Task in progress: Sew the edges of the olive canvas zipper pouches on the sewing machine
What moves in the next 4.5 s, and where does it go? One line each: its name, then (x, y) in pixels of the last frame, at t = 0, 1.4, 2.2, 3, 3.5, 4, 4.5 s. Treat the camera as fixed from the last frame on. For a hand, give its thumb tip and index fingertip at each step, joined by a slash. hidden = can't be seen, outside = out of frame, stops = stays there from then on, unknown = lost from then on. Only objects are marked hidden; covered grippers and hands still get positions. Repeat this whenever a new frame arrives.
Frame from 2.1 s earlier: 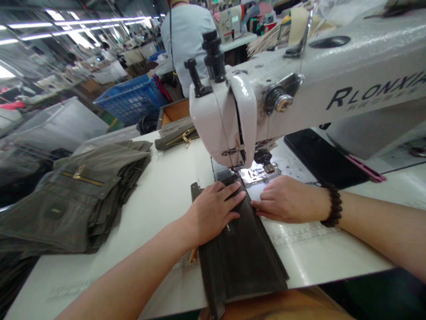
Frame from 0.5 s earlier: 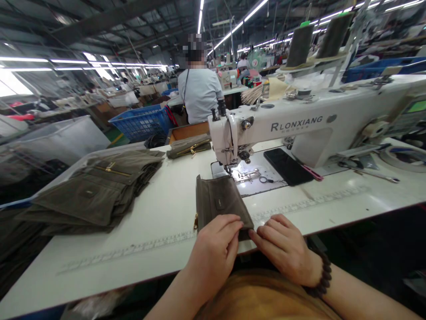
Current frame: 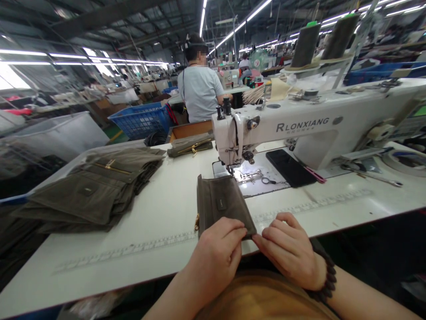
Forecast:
olive canvas zipper pouch: (224, 208) (226, 201) (228, 206) (225, 210) (226, 210) (222, 201) (219, 192)
left hand: (238, 238)/(252, 234) (238, 234)/(248, 223) (206, 214)/(206, 197) (214, 197)/(214, 196) (215, 197)/(215, 195) (215, 186)/(213, 187) (213, 181)/(211, 182)
right hand: (262, 241)/(257, 244) (273, 236)/(255, 230) (277, 240)/(252, 238) (269, 249)/(249, 246) (271, 237)/(253, 250) (256, 234)/(255, 238) (249, 222)/(252, 225)

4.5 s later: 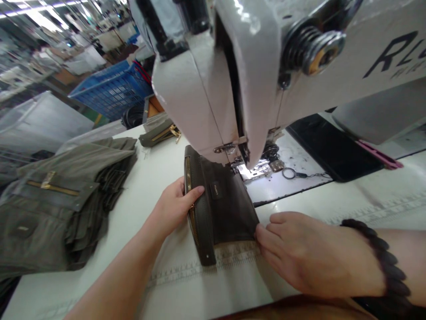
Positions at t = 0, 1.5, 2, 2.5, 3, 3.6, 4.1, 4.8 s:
olive canvas zipper pouch: (218, 204) (207, 170) (208, 170) (210, 168) (204, 163) (200, 160) (198, 165) (193, 200)
left hand: (206, 187)/(206, 183) (238, 195)/(243, 193) (236, 192)/(238, 192) (233, 201)/(240, 195) (231, 187)/(237, 182) (230, 177)/(233, 174) (227, 182)/(233, 178) (223, 202)/(224, 194)
right hand: (271, 255)/(277, 260) (253, 192)/(249, 195) (247, 194)/(245, 193) (252, 199)/(250, 197) (251, 193)/(244, 185) (250, 193)/(244, 187) (249, 193)/(245, 187) (253, 194)/(249, 190)

